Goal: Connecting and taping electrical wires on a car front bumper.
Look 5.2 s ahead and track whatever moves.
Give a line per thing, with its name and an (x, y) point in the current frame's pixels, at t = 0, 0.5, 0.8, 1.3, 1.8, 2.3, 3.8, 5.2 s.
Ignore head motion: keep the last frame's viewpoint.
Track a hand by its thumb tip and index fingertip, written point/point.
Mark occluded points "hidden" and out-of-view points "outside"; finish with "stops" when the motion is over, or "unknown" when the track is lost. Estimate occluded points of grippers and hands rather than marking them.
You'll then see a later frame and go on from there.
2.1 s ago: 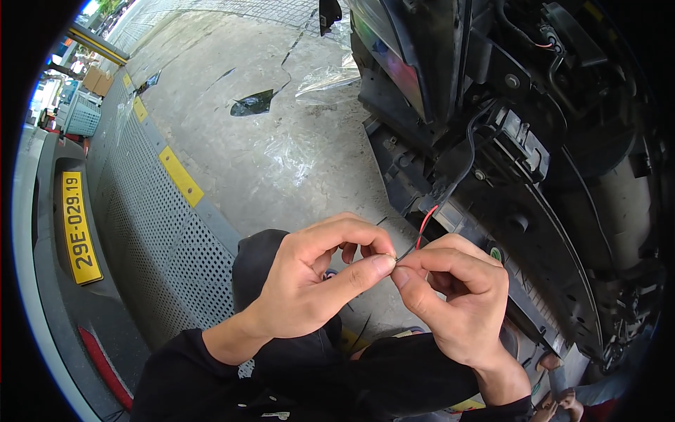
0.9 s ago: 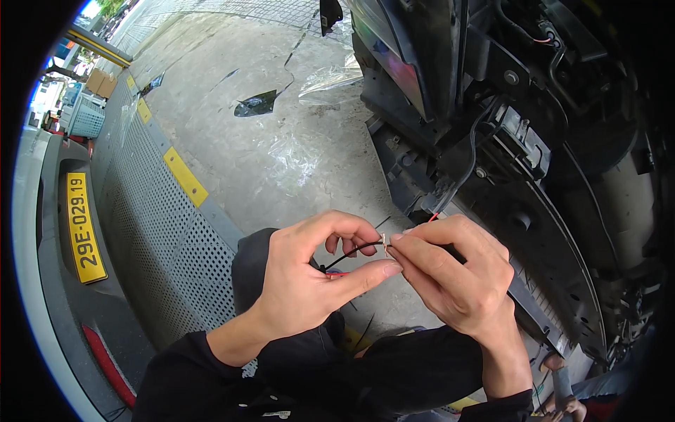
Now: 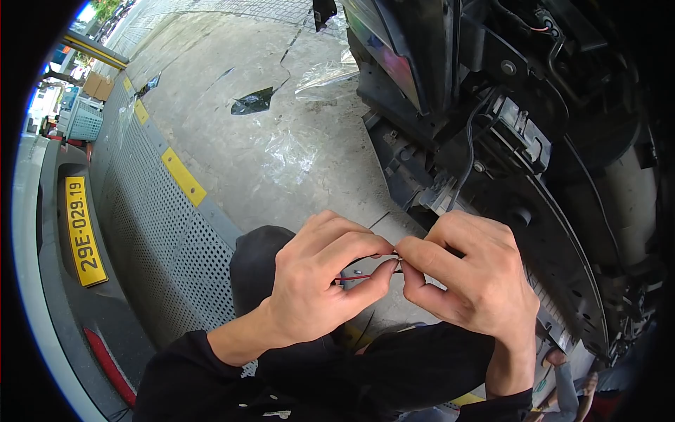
red and black wire lead: (398, 264) (403, 265) (404, 265) (412, 271) (419, 264) (417, 259) (475, 253) (491, 270)
left hand: (379, 264)/(381, 249) (384, 263)/(390, 252) (383, 260)/(389, 249) (387, 263)/(401, 253) (395, 257)/(409, 250) (395, 254)/(395, 237) (443, 273)/(457, 262) (459, 296)/(477, 282)
right hand: (414, 280)/(414, 257) (418, 280)/(427, 261) (417, 278)/(428, 259) (433, 266)/(426, 252) (431, 253)/(429, 249) (441, 255)/(435, 233) (472, 279)/(485, 260) (481, 296)/(503, 287)

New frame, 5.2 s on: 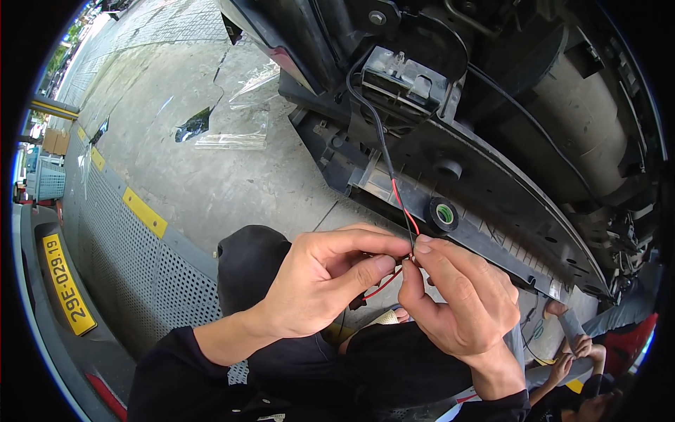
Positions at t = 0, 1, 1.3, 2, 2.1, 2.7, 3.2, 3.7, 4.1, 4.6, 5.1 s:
red and black wire lead: (412, 234) (400, 231) (386, 215) (391, 213) (393, 213) (397, 215) (392, 224) (387, 224) (388, 217) (391, 211) (390, 209)
left hand: (384, 269)/(403, 251) (374, 252)/(385, 237) (368, 248)/(378, 232) (364, 248)/(382, 240) (364, 247)/(384, 238) (371, 255)/(386, 237) (371, 260)/(377, 246) (370, 256)/(376, 243) (371, 246)/(375, 236) (368, 238)/(368, 232) (364, 236)/(362, 226)
right hand: (410, 265)/(424, 250) (424, 265)/(418, 245) (407, 253)/(400, 231) (403, 255)/(380, 251) (402, 250)/(380, 250) (400, 256)/(391, 249) (399, 255)/(404, 249) (412, 259)/(409, 243) (405, 247)/(387, 265) (388, 249)/(375, 257) (381, 244)/(376, 249)

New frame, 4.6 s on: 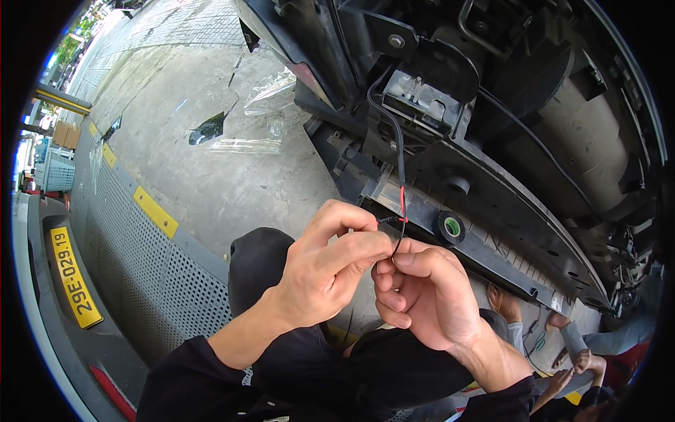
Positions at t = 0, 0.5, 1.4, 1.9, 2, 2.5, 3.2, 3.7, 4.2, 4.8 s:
red and black wire lead: (404, 225) (403, 223) (393, 222) (397, 227) (398, 227) (389, 225) (377, 227) (388, 221) (359, 205) (353, 189)
left hand: (382, 248)/(383, 243) (378, 246)/(377, 238) (366, 241)/(366, 232) (372, 244)/(370, 235) (374, 245)/(375, 237) (367, 246)/(370, 239) (360, 242)/(363, 237) (364, 238)/(364, 231) (333, 219)/(331, 222) (328, 215)/(326, 204)
right hand: (399, 259)/(387, 266) (394, 254)/(389, 258) (413, 239)/(396, 252) (398, 248)/(381, 256) (396, 250)/(384, 256) (389, 247)/(382, 254) (380, 245)/(382, 237) (385, 238)/(368, 252) (360, 230)/(355, 241) (346, 243)/(360, 237)

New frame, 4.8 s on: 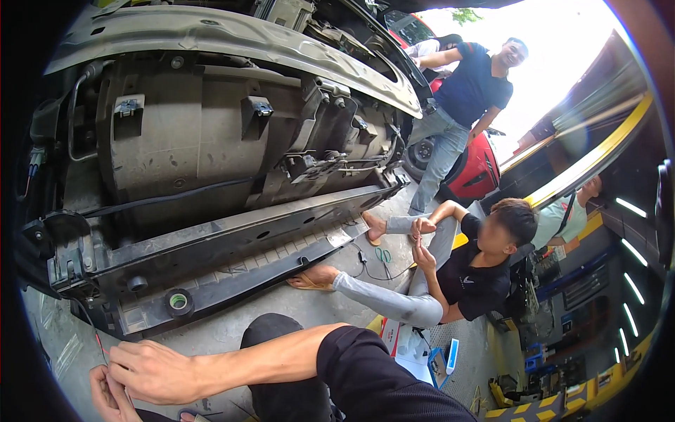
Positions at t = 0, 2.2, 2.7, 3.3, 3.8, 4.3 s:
red and black wire lead: (101, 348) (86, 336) (89, 333) (129, 356) (118, 351) (124, 357)
right hand: (129, 385)/(127, 375) (110, 360)/(106, 352) (121, 390)/(110, 369) (142, 373)/(128, 363) (125, 360)/(131, 378) (140, 373)/(135, 367)

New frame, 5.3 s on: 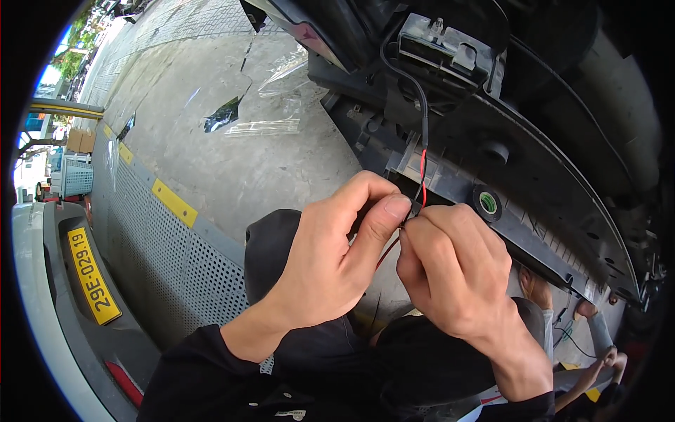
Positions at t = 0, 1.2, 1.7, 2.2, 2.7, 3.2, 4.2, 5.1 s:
red and black wire lead: (418, 205) (391, 136) (385, 140) (377, 144) (369, 150) (434, 219) (447, 185) (457, 185)
green-handled scissors: hidden hidden (434, 359) (434, 359) (434, 359) (440, 350) (484, 280) (476, 250)
left hand: (399, 206)/(394, 212) (332, 175)/(335, 178) unknown
right hand: (409, 238)/(414, 230) (380, 188)/(393, 191) unknown

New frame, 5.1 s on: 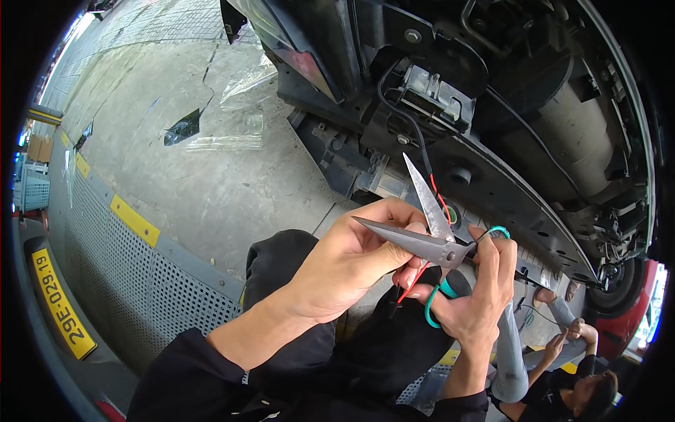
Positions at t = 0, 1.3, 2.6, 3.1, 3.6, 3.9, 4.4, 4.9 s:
red and black wire lead: (443, 209) (408, 232) (327, 219) (338, 213) (340, 213) (325, 209) (344, 217) (341, 207)
left hand: (420, 238)/(422, 237) (375, 247)/(386, 243) (323, 205)/(305, 195) (330, 208)/(319, 198) (324, 208)/(317, 193) (316, 200)/(308, 187) (316, 203)/(313, 193) (325, 207)/(323, 196)
right hand: (406, 287)/(474, 233) (382, 378)/(390, 379) (350, 217)/(358, 204) (362, 214)/(366, 206) (364, 211)/(367, 205) (344, 199)/(351, 191) (359, 213)/(360, 205) (358, 209)/(361, 199)

